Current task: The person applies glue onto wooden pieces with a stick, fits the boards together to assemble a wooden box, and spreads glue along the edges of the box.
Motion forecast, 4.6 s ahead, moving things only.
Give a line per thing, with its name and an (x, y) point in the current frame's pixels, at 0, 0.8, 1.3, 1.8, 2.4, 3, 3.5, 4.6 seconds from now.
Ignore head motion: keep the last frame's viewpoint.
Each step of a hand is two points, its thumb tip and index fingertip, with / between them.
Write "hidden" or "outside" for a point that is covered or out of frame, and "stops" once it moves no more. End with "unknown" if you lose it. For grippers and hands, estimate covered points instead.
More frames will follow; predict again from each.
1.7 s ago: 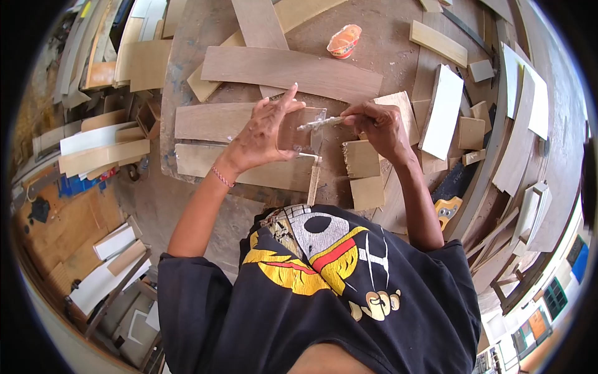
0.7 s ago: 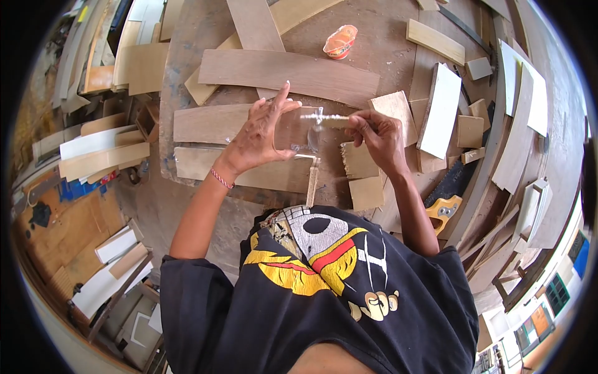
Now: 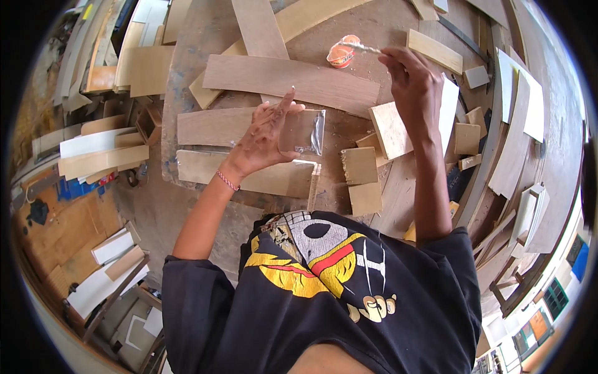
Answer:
thin wooden glue stick: (362, 48) (350, 51) (350, 51) (350, 51) (350, 51) (350, 51) (350, 51) hidden
long thin plywood side board: (241, 128) (240, 131) (234, 147) (223, 155) (227, 157) (230, 159) (230, 162) (271, 164)
left hand: (296, 157)/(293, 90) (297, 157)/(300, 96) (289, 148)/(309, 109) (285, 160)/(307, 138) (289, 167)/(307, 153) (289, 169)/(304, 162) (287, 171)/(303, 165) (292, 175)/(328, 171)
right hand: (385, 58)/(387, 54) (343, 70)/(343, 38) (351, 197)/(354, 184) (308, 211)/(321, 187) (313, 202)/(322, 189) (322, 200)/(322, 185) (320, 200)/(320, 184) (309, 201)/(327, 188)

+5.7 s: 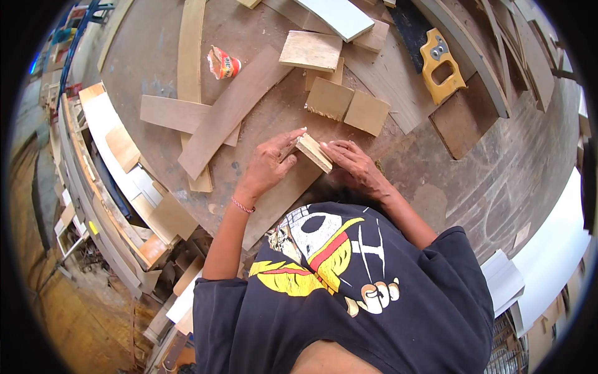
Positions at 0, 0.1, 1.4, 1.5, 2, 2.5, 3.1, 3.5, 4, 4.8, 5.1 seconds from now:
long thin plywood side board: (262, 172) (262, 172) (261, 171) (261, 171) (261, 166) (272, 153) (273, 154) (277, 155) (276, 156) stops
long plywood base board: (277, 196) (277, 196) (277, 196) (277, 196) (277, 196) (277, 196) (274, 199) (277, 194) (278, 190) (282, 185) (282, 184)
left hand: (295, 159)/(303, 131) (296, 159)/(303, 129) (291, 156)/(302, 133) (292, 155)/(302, 132) (297, 153)/(294, 118) (260, 154)/(273, 147) (238, 186)/(250, 180) (237, 197)/(250, 193) (244, 194)/(251, 192) (279, 161)/(286, 149) (279, 165)/(285, 153)
right hand: (336, 168)/(322, 146) (336, 169)/(322, 147) (338, 165)/(318, 147) (338, 166)/(317, 147) (334, 168)/(322, 144) (328, 203)/(322, 196) (281, 228)/(261, 224) (280, 224)/(261, 220) (279, 222)/(261, 219) (303, 200)/(294, 193) (304, 200)/(296, 191)

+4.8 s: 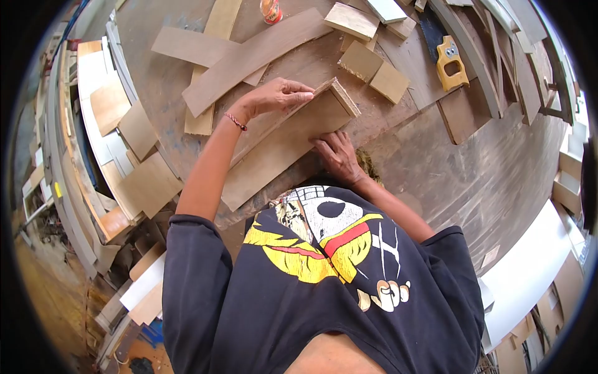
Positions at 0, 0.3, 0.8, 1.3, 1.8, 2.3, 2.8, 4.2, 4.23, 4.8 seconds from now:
long thin plywood side board: (276, 122) (275, 122) (277, 125) (277, 125) (271, 130) (270, 132) (267, 134) (260, 136) (260, 136) (267, 134)
left hand: (312, 97)/(314, 94) (313, 100)/(313, 97) (300, 90)/(299, 77) (207, 204)/(196, 204) (225, 202)/(219, 197) (226, 204)/(219, 198) (225, 206)/(219, 198) (245, 177)/(223, 173) (253, 167)/(232, 158) (317, 101)/(327, 74)
right hand: (319, 151)/(313, 141) (320, 151)/(314, 139) (326, 154)/(332, 142) (373, 93)/(349, 80) (362, 90)/(344, 91) (355, 94)/(342, 91) (354, 94)/(341, 97) (356, 91)/(346, 80) (358, 95)/(347, 81) (355, 119)/(344, 89)

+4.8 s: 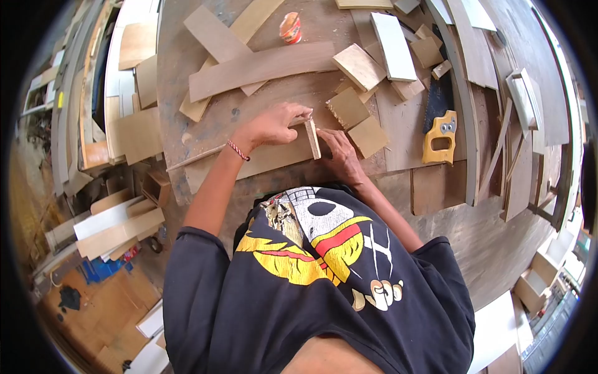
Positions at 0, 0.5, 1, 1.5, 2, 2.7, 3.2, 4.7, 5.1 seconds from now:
left hand: (288, 132)/(309, 111) (289, 132)/(309, 112) (287, 128)/(309, 109) (289, 130)/(305, 96) (324, 101)/(326, 88) (354, 68)/(358, 60) (380, 90)/(382, 78) (476, 100)/(465, 86) (482, 84)/(473, 71)
right hand: (320, 159)/(318, 129) (322, 159)/(320, 129) (322, 158)/(319, 129) (322, 161)/(321, 129) (372, 117)/(373, 108) (409, 84)/(412, 72) (399, 91)/(418, 83) (493, 96)/(489, 93) (505, 81)/(499, 78)

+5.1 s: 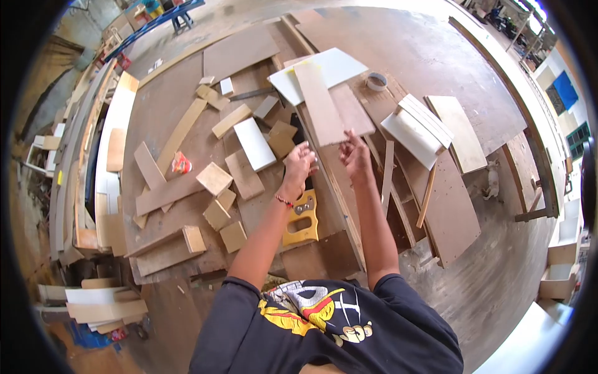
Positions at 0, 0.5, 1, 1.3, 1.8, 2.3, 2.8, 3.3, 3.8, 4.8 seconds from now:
small square wooden block: (281, 143) (281, 143) (281, 143) (281, 143) (286, 142) (267, 180) (232, 226) (168, 295) (150, 287) (130, 276)
left hand: (312, 153)/(309, 144) (311, 153)/(310, 143) (302, 164)/(300, 155) (281, 172)/(277, 163) (262, 166)/(261, 161) (260, 192)/(263, 188) (221, 251)/(229, 238) (150, 304)/(153, 296) (143, 297)/(144, 292) (130, 287)/(126, 283)
right hand: (350, 131)/(345, 132) (369, 115)/(355, 117) (344, 140)/(347, 140) (291, 146)/(298, 136) (295, 140)/(300, 134) (277, 176)/(277, 174) (239, 226)/(236, 223) (163, 293)/(162, 287) (140, 279)/(143, 274) (131, 275)/(129, 266)

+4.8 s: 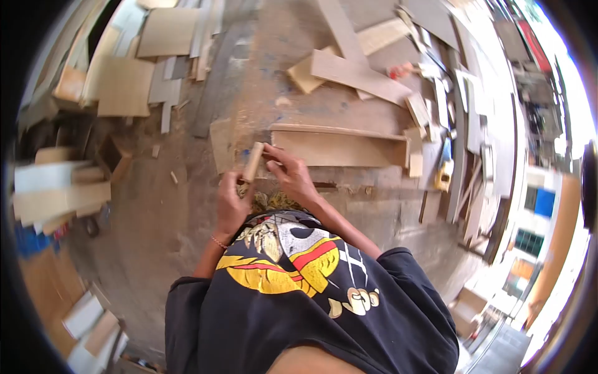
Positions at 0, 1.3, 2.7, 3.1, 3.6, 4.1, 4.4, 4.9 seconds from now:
long thin plywood side board: (341, 131) (344, 132) (346, 134) (359, 138) (356, 136) (356, 135) (354, 134) (361, 138)
small square wooden block: (253, 162) (284, 102) (284, 102) (284, 102) (284, 102) (284, 102) (284, 102) hidden
left hand: (253, 185)/(244, 177) (260, 135)/(282, 122) (296, 108)/(304, 110) (338, 128)/(328, 132) (341, 131)/(330, 125) (343, 135)/(334, 121) (344, 134)/(339, 121) (394, 140)/(386, 134)
right hand: (269, 163)/(267, 144) (288, 169)/(300, 172) (309, 173)/(317, 174) (313, 173)/(323, 173) (312, 172)/(322, 173) (312, 172)/(324, 172) (318, 175)/(330, 175) (368, 167)/(371, 172)

